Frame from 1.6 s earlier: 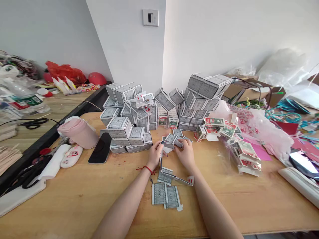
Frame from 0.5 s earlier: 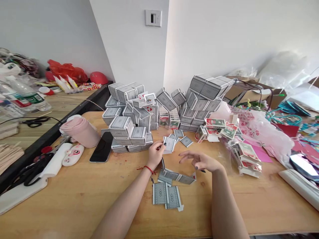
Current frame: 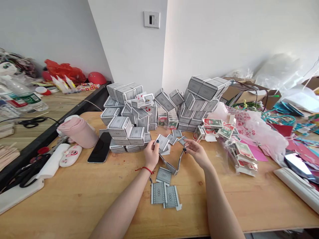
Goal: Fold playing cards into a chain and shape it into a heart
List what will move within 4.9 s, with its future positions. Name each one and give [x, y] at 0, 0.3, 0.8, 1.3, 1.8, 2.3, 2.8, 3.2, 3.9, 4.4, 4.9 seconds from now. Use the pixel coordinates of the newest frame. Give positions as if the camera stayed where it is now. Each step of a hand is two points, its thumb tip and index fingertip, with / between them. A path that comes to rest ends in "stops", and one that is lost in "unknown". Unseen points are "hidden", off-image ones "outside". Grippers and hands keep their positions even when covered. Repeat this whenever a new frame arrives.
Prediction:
chain of folded playing cards: [174, 169] [178, 167] [181, 170] [184, 168] [184, 168] [184, 168] [183, 168] [183, 168] [184, 168] [183, 168] [181, 171]
left hand: [158, 143]/[159, 144] [156, 143]/[155, 140] [162, 146]/[161, 141] [163, 147]/[164, 144] [163, 147]/[164, 144] [162, 147]/[165, 146] [162, 146]/[165, 146] stops
right hand: [185, 149]/[184, 141] [180, 151]/[179, 139] [178, 152]/[176, 144] [181, 146]/[176, 144] [180, 146]/[176, 144] [180, 146]/[176, 144] [180, 146]/[177, 144] [180, 145]/[177, 144] [182, 145]/[178, 143] [180, 144]/[176, 142] [176, 145]/[173, 146]

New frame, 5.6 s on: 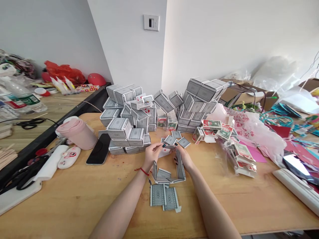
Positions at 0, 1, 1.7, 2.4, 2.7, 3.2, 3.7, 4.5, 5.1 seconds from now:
chain of folded playing cards: [181, 174] [185, 178] [187, 179] [182, 175] [182, 172] [183, 172] [183, 172] [182, 172] [180, 173]
right hand: [177, 144]/[171, 153] [175, 146]/[172, 154] [175, 146]/[172, 157] [173, 147]/[170, 147] [173, 145]/[169, 148] [172, 146]/[170, 153] stops

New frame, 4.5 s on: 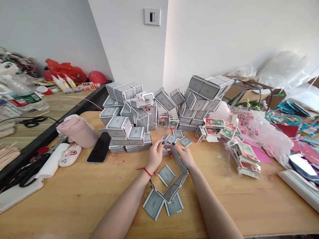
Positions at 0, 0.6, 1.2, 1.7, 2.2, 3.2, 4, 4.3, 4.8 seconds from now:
chain of folded playing cards: [183, 172] [181, 173] [177, 175] [176, 175] [176, 172] [179, 171] stops
folded playing card with red pips: [166, 146] [166, 145] [165, 145] [165, 147] [159, 145] [166, 148] [166, 144] [165, 148] [163, 147]
left hand: [164, 143]/[166, 143] [164, 143]/[167, 141] [161, 142]/[164, 140] [162, 142]/[165, 140] [167, 146]/[172, 142] [169, 154]/[168, 142] [163, 147]/[165, 145] [161, 147]/[159, 144] [158, 145]/[159, 141]
right hand: [173, 144]/[170, 151] [172, 145]/[168, 151] [168, 152]/[163, 146] [169, 152]/[166, 157] [174, 146]/[169, 144] [184, 142]/[181, 143] [183, 142]/[182, 142] [183, 142]/[181, 143] [181, 143]/[179, 144]

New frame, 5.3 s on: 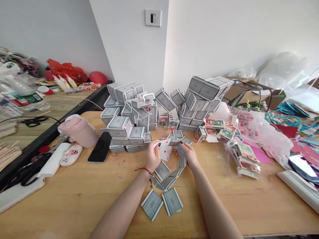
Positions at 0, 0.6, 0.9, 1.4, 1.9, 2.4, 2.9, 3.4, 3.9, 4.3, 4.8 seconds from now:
chain of folded playing cards: [179, 169] [180, 169] [180, 169] [179, 170] [178, 170] [182, 182] [179, 182] [179, 182] [181, 184] [179, 182] [178, 182]
left hand: [158, 146]/[159, 142] [159, 146]/[160, 142] [160, 147]/[162, 143] [162, 147]/[164, 147] [162, 147]/[165, 147] [163, 147]/[164, 147] [162, 146]/[163, 146] [162, 147]/[164, 147] [164, 147]/[164, 150] [165, 147]/[166, 149] [167, 148]/[170, 148]
right hand: [180, 144]/[178, 144] [180, 144]/[177, 144] [180, 144]/[177, 144] [180, 144]/[179, 144] [179, 143]/[178, 143] [180, 144]/[178, 145] [178, 145]/[174, 147] [177, 146]/[174, 148] stops

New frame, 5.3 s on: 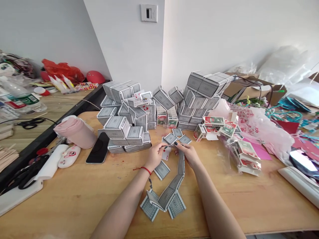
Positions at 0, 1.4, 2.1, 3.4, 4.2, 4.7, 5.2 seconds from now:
chain of folded playing cards: [178, 179] [180, 159] [174, 151] [170, 152] stops
folded playing card with red pips: [166, 148] [167, 150] [165, 144] [154, 150] [154, 151] stops
left hand: [165, 147]/[169, 146] [165, 147]/[167, 147] [157, 143]/[165, 144] [157, 147]/[155, 151] [160, 153]/[158, 154] [159, 151]/[162, 148] [157, 153]/[159, 149]
right hand: [177, 145]/[175, 147] [201, 139]/[199, 133] [180, 150]/[181, 137] [168, 159]/[168, 146] [168, 160]/[169, 147] stops

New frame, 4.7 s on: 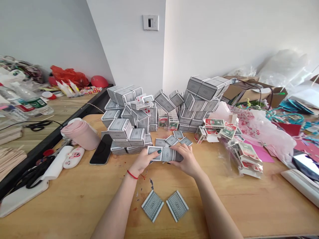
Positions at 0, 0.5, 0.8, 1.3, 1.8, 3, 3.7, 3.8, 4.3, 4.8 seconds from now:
chain of folded playing cards: [172, 155] [172, 155] [172, 156] [172, 156] [173, 156] [172, 157] [181, 187] [180, 190] [179, 186] [176, 183]
folded playing card with red pips: [155, 153] [155, 154] [155, 155] [156, 155] [157, 155] hidden [160, 150] [160, 149] [160, 152] [164, 152]
right hand: [170, 161]/[170, 148] [170, 163]/[170, 149] [171, 164]/[171, 149] [172, 165]/[171, 149] [172, 164]/[172, 149] [173, 160]/[172, 147] [175, 153]/[171, 150] [174, 153]/[170, 150] [174, 151]/[170, 153] [176, 147]/[171, 148]

